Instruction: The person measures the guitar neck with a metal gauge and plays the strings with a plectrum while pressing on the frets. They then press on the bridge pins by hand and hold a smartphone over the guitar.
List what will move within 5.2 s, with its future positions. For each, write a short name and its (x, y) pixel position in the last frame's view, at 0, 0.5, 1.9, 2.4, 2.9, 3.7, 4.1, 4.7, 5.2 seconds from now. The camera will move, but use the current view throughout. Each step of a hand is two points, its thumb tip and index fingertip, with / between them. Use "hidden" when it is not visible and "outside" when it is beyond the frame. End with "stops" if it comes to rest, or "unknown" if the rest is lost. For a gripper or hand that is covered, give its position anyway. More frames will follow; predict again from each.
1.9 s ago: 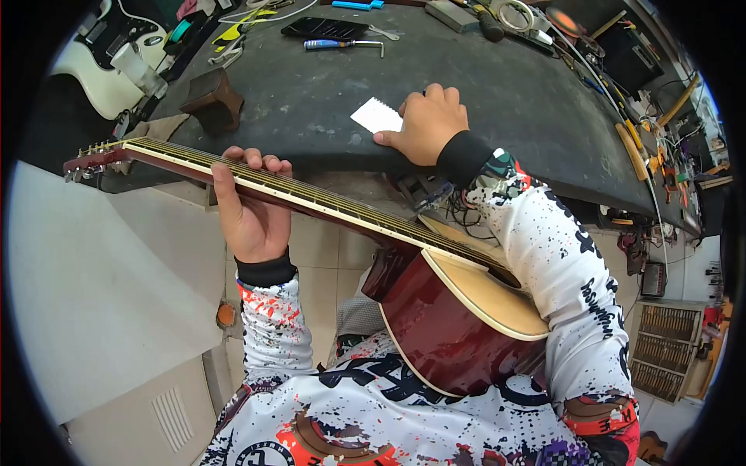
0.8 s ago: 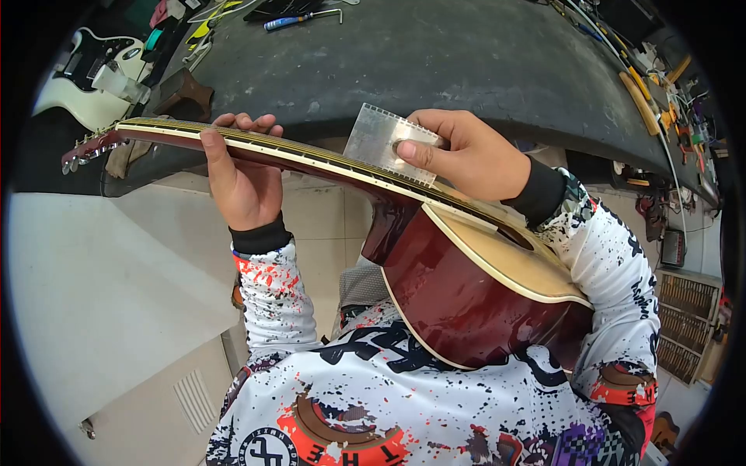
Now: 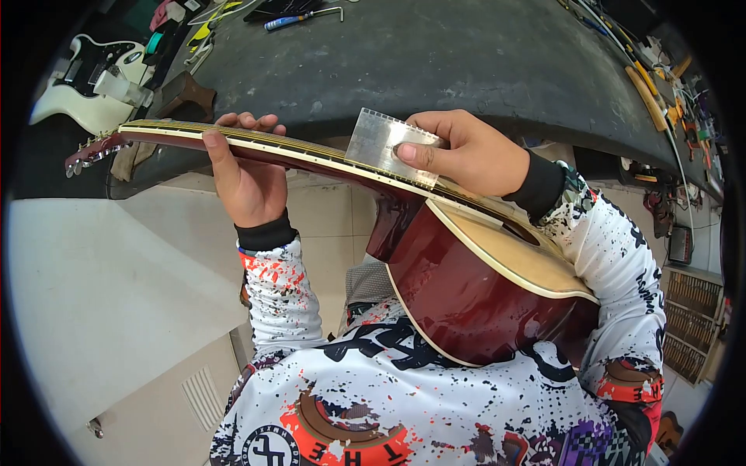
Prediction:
red acoustic guitar with natural wood top: (441, 235) (438, 235) hidden hidden (433, 238) (431, 240) (429, 241) (421, 257) (466, 259)
metal string action gauge: (393, 148) (375, 143) (369, 143) (368, 143) (368, 143) (367, 146) (367, 146) (378, 151) (414, 160)
right hand: (400, 151)/(395, 156) (381, 145)/(376, 150) (366, 143)/(367, 154) (369, 133)/(365, 152) (369, 128)/(361, 151) (367, 132)/(363, 154) (365, 133)/(362, 154) (372, 138)/(372, 158) (420, 152)/(408, 167)

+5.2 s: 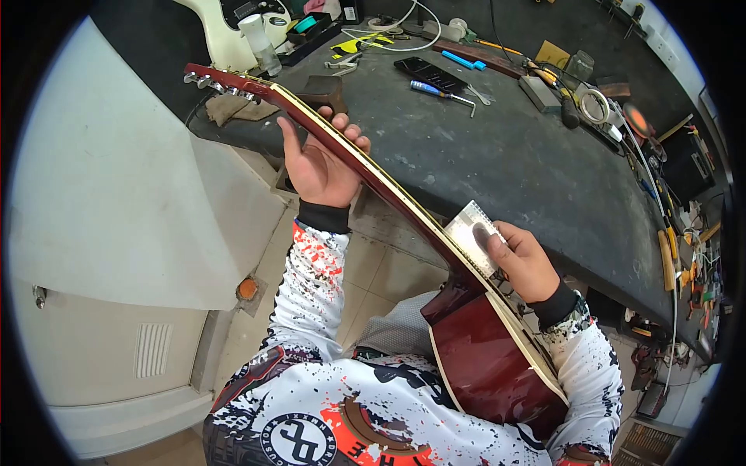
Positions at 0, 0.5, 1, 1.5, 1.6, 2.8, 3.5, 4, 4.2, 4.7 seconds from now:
red acoustic guitar with natural wood top: (484, 319) (491, 327) (491, 328) (491, 329) (491, 329) (460, 306) (489, 330) (487, 328) (488, 329) (489, 339)
metal string action gauge: (476, 239) (474, 243) (475, 245) (475, 246) (476, 246) (550, 188) (563, 228) stops
left hand: (280, 118)/(328, 109) (287, 139)/(341, 110) unknown
right hand: (489, 231)/(472, 240) (491, 247)/(474, 250) (493, 248)/(474, 252) (492, 250)/(474, 253) (493, 249)/(474, 251) (560, 183)/(576, 179) (539, 311)/(537, 313) (520, 310)/(520, 317) (521, 310)/(520, 314) (526, 321)/(526, 326)

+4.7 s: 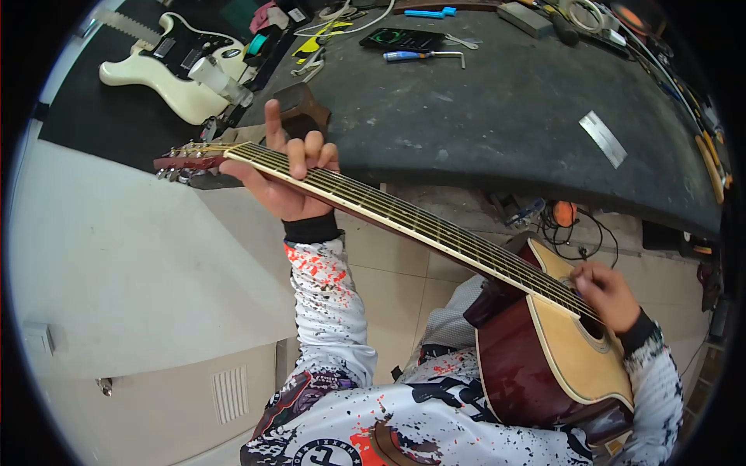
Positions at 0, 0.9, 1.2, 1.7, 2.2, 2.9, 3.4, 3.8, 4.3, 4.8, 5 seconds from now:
red acoustic guitar with natural wood top: (534, 322) (507, 323) (507, 329) (488, 336) (490, 340) (538, 343) (536, 342) (534, 342) (535, 343) (533, 344) (529, 336)
blue plectrum: hidden (600, 307) (598, 329) (595, 312) (605, 307) (593, 313) (589, 315) (588, 313) (589, 317) (611, 303) (639, 293)
left hand: (219, 168)/(276, 101) (212, 185)/(277, 122) (212, 178)/(283, 108) (203, 182)/(271, 125) (204, 184)/(271, 127) (387, 296)/(464, 246) (355, 269)/(443, 255) (377, 271)/(448, 243) (373, 273)/(446, 258) (378, 284)/(456, 259) (384, 267)/(461, 198)
right hand: (581, 282)/(583, 288) (604, 297)/(600, 302) (602, 312)/(597, 318) (594, 313)/(597, 316) (609, 301)/(606, 307) (589, 315)/(587, 317) (584, 318)/(584, 318) (587, 312)/(585, 314) (586, 317)/(585, 321) (615, 298)/(612, 299) (642, 291)/(637, 293)

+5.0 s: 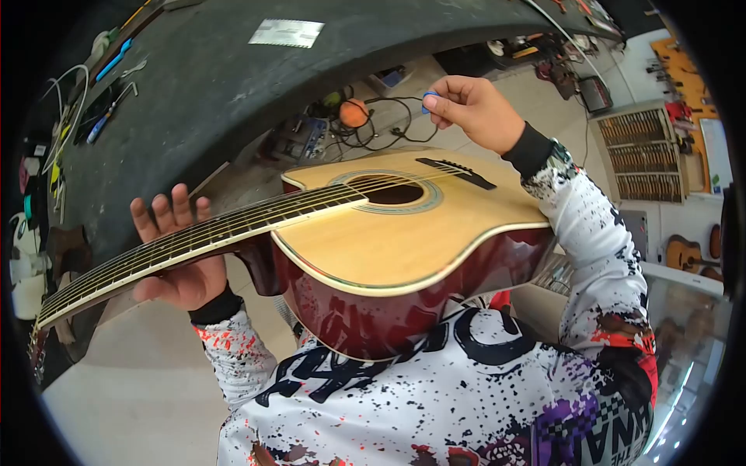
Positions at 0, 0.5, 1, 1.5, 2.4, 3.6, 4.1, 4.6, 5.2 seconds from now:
red acoustic guitar with natural wood top: (312, 239) (308, 222) (302, 236) (301, 231) (302, 234) (268, 250) (266, 247) stops
blue plectrum: (428, 103) (443, 92) (363, 132) (354, 151) (467, 100) hidden hidden hidden hidden
left hand: (137, 307)/(140, 201) (127, 248)/(141, 195) (129, 259)/(141, 206) (134, 250)/(144, 204) (131, 267)/(142, 214) (119, 292)/(131, 248) (121, 291)/(135, 250) stops
right hand: (428, 98)/(426, 104) (444, 89)/(441, 90) (358, 141)/(361, 145) (349, 160)/(349, 160) (463, 100)/(455, 98) (520, 62)/(519, 60) (495, 114)/(490, 115) (499, 126)/(500, 135) (503, 128)/(504, 136)

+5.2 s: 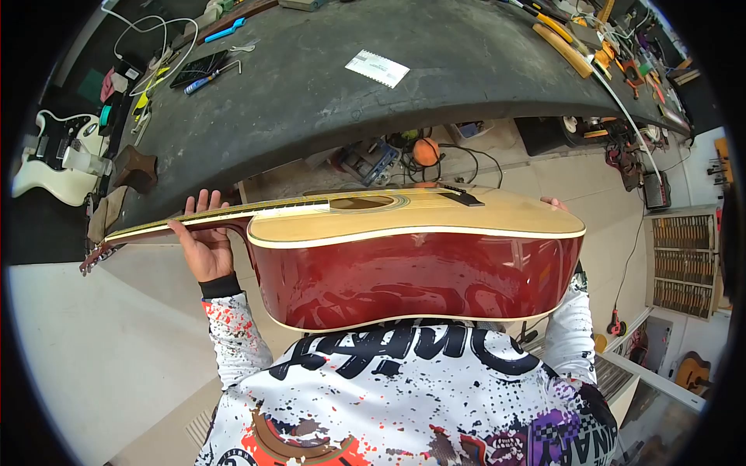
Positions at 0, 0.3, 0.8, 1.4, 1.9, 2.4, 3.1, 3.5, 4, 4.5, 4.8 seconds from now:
red acoustic guitar with natural wood top: (300, 233) (300, 231) (300, 231) (300, 232) (313, 242) (317, 245) (293, 240) (297, 236) (296, 239) (300, 230) (301, 226)
metal string action gauge: (377, 69) (377, 69) (377, 69) (377, 69) (377, 69) (377, 69) (378, 66) (378, 67) (265, 137) (254, 164) (254, 167)
blue plectrum: hidden hidden hidden hidden hidden (441, 45) hidden hidden (282, 114) hidden hidden
left hand: (169, 220)/(194, 194) (169, 219)/(195, 193) (169, 220)/(194, 193) (171, 221)/(194, 195) (170, 223)/(193, 194) (169, 221)/(194, 185) (168, 209)/(194, 174) (170, 203)/(197, 169) (174, 203)/(199, 166) (180, 190)/(199, 161) (182, 186)/(200, 159)
right hand: (552, 195)/(551, 204) (554, 195)/(553, 204) (552, 194)/(550, 205) (553, 193)/(548, 202) (553, 211)/(548, 211) (409, 70)/(425, 59) (376, 75)/(395, 57) (377, 74)/(397, 56) (261, 139)/(265, 129) (249, 167)/(251, 158) (249, 169)/(251, 161)

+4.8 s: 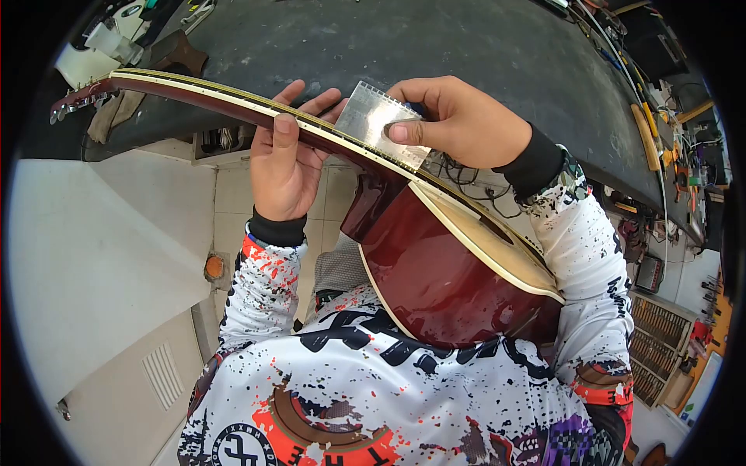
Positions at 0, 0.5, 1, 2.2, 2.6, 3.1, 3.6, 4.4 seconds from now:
red acoustic guitar with natural wood top: (422, 223) (421, 222) (419, 222) (418, 224) hidden hidden hidden (431, 235)
metal string action gauge: (382, 127) (380, 124) (371, 120) (369, 122) (371, 122) (372, 120) (441, 88) (512, 64)
right hand: (388, 131)/(378, 118) (387, 132)/(377, 118) (375, 125)/(371, 118) stops

